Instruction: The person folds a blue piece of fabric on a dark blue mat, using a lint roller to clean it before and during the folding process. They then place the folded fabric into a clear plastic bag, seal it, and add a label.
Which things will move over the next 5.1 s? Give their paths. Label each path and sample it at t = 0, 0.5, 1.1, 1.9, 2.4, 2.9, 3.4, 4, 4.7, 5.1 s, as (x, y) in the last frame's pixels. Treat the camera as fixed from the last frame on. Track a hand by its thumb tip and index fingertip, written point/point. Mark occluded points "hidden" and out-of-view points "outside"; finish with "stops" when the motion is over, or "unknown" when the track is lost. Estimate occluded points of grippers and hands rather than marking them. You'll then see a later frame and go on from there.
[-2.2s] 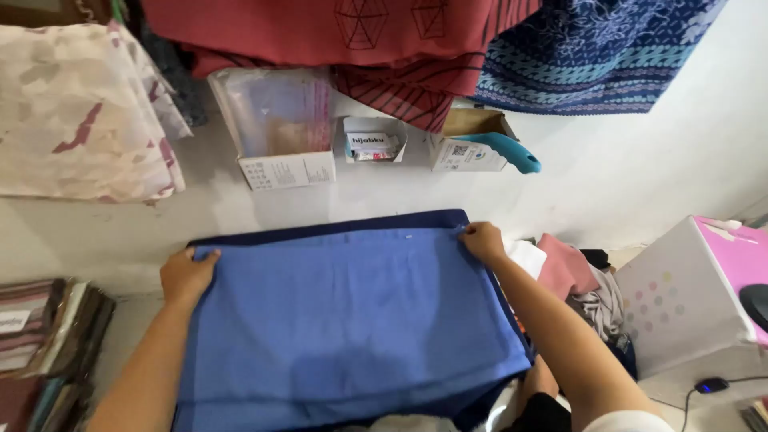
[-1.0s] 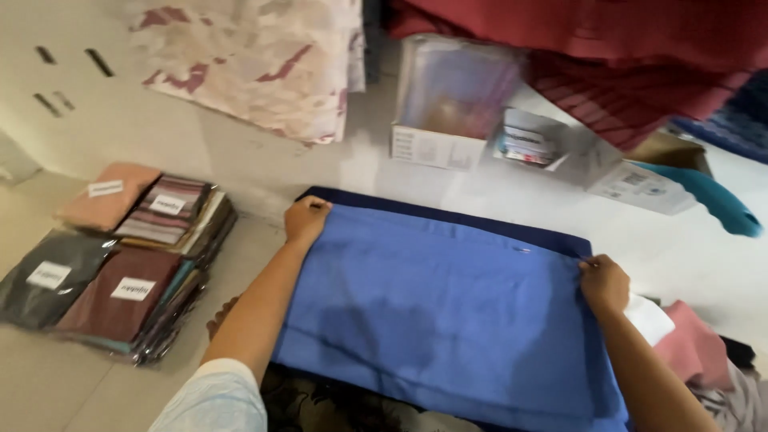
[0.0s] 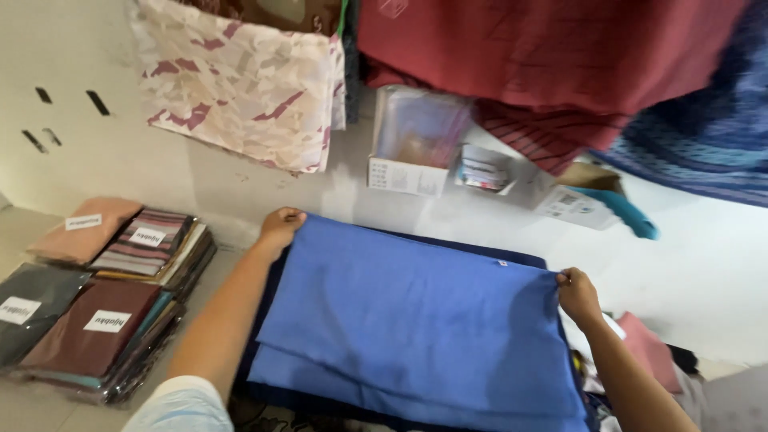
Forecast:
light blue fabric: (414, 326) (444, 319) outside outside (459, 336) (430, 304) (420, 314) (411, 325) (414, 325) (419, 331)
left hand: (306, 217)/(303, 214) (261, 151)/(250, 149) outside (250, 131)/(239, 130) (311, 171)/(305, 173) (329, 194)/(324, 196) (359, 226)/(354, 215) (355, 246)/(353, 231) (421, 253)/(410, 253) (373, 231)/(371, 234)
right hand: (559, 276)/(559, 279) (686, 229)/(686, 229) outside outside (645, 239)/(652, 241) (561, 235)/(569, 240) (517, 245)/(514, 236) (511, 269)/(523, 257) stops

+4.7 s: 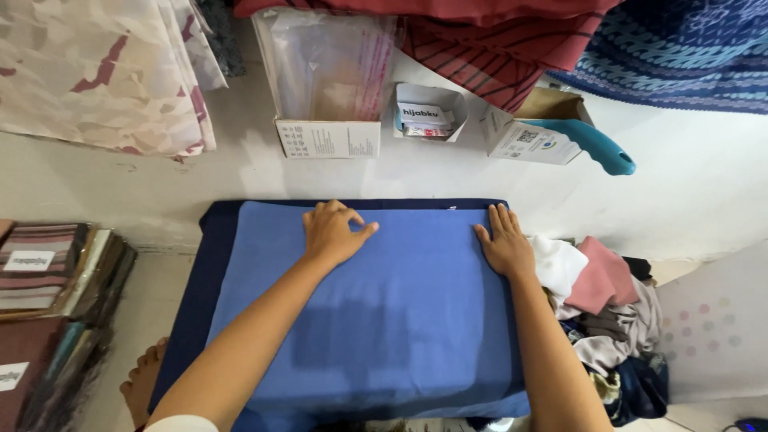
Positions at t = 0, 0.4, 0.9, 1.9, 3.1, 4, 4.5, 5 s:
teal lint roller: (578, 136) (578, 136) (578, 136) (578, 136) (394, 286) (360, 259) (419, 301) (363, 213)
left hand: (371, 227)/(359, 228) (310, 209)/(309, 213) (95, 256)/(85, 253) (147, 261)/(164, 240) (264, 262)/(259, 243) (258, 269)/(252, 249) (256, 269)/(250, 248) (254, 265)/(247, 243)
right hand: (476, 226)/(493, 209) (477, 226)/(494, 209) (477, 225)/(494, 209) (693, 165)/(679, 157) (428, 296)/(412, 277) (384, 259)/(374, 245) (445, 295)/(437, 279) (383, 224)/(378, 204)

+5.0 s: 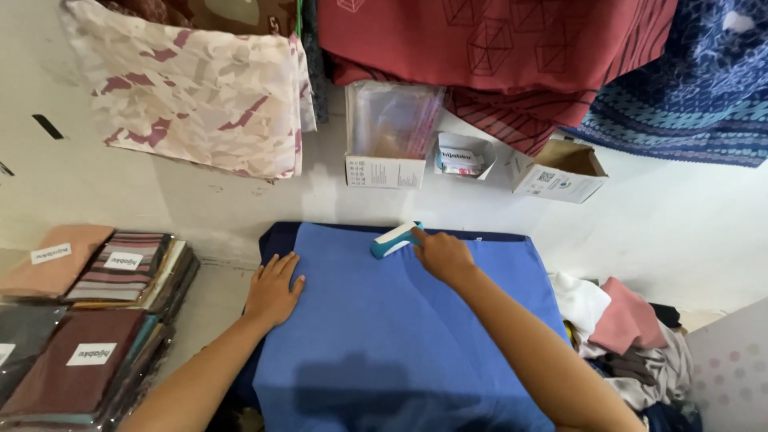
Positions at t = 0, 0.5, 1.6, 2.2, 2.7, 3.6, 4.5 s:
teal lint roller: (402, 239) (502, 360) (515, 355) (490, 264) (529, 333) (530, 264) (476, 325)
left hand: (303, 277)/(298, 259) (304, 281)/(299, 261) (305, 281)/(300, 261) (304, 279)/(297, 261) (306, 283)/(300, 262) (304, 281)/(298, 262) (261, 278)/(259, 265)
right hand: (419, 249)/(416, 233) (518, 339)/(514, 335) (529, 333)/(527, 326) (519, 271)/(514, 258) (546, 315)/(549, 313) (557, 266)/(556, 257) (515, 336)/(497, 311)

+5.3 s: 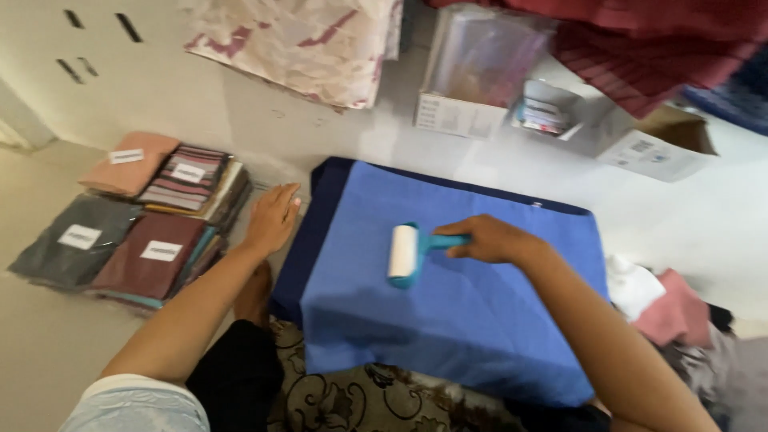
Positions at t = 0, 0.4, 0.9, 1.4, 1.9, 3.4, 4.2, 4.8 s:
light blue fabric: (450, 288) (450, 288) (450, 288) (450, 288) (450, 288) (450, 288) (455, 289) (469, 329)
teal lint roller: (418, 250) (581, 299) (554, 275) (449, 195) (552, 282) (697, 148) stops
left hand: (297, 199)/(298, 184) (389, 243)/(392, 220) (392, 243)/(393, 219) (393, 246)/(392, 220) (394, 246)/(395, 220) (361, 197)/(361, 187) (359, 176)/(354, 162) (322, 264)/(324, 256)
right hand: (452, 258)/(436, 235) (623, 313)/(610, 287) (593, 295)/(584, 270) (472, 212)/(473, 193) (584, 290)/(581, 275) (602, 225)/(613, 213) (593, 233)/(598, 229) (659, 346)/(660, 350)

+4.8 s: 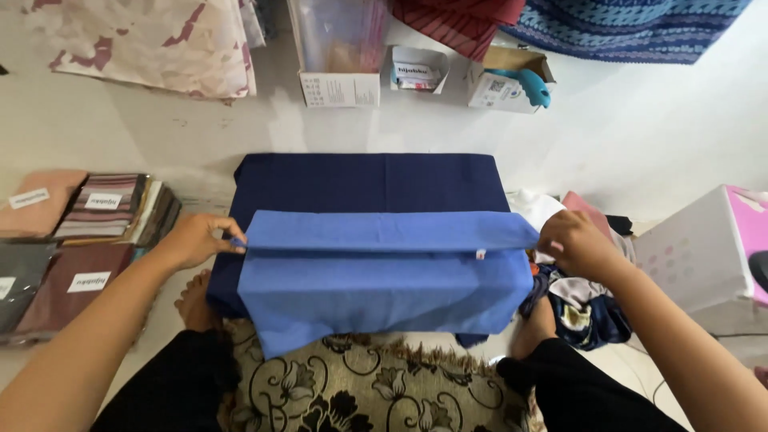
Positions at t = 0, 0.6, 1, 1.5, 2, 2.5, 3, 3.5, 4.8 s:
light blue fabric: (386, 274) (388, 277) (384, 277) (385, 267) (388, 275) (399, 262) (385, 224) (377, 226) (380, 229)
teal lint roller: (526, 84) (526, 84) (526, 84) (526, 84) (526, 84) (526, 84) (526, 84) (526, 84) (527, 55)
left hand: (241, 251)/(243, 243) (242, 293)/(247, 288) (266, 223)/(270, 212) (267, 215)/(264, 217) (244, 238)/(242, 240) (194, 143)/(203, 149) (262, 139)/(256, 139) (306, 155)/(299, 140) (301, 189)/(293, 164)
right hand: (545, 248)/(545, 251) (529, 300)/(532, 287) (512, 225)/(512, 209) (504, 222)/(506, 213) (546, 234)/(547, 238) (617, 166)/(611, 166) (509, 144)/(514, 144) (458, 154)/(459, 149) (545, 69)/(554, 54)

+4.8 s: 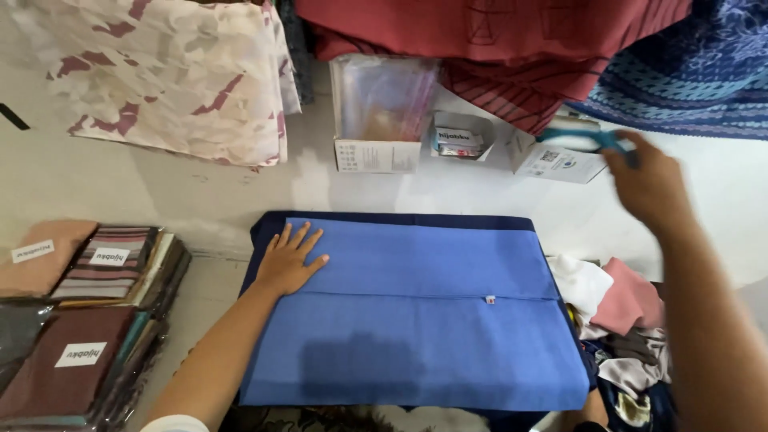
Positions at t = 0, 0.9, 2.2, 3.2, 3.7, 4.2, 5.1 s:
teal lint roller: (588, 140) (341, 247) (482, 286) (514, 263) (521, 266) (522, 232) (606, 181)
left hand: (325, 260)/(317, 230) (307, 245)/(308, 228) stops
right hand: (610, 157)/(618, 140) (366, 253)/(354, 239) (509, 279)/(500, 271) (542, 258)/(533, 253) (545, 258)/(540, 254) (546, 234)/(543, 229) (672, 204)/(658, 190)

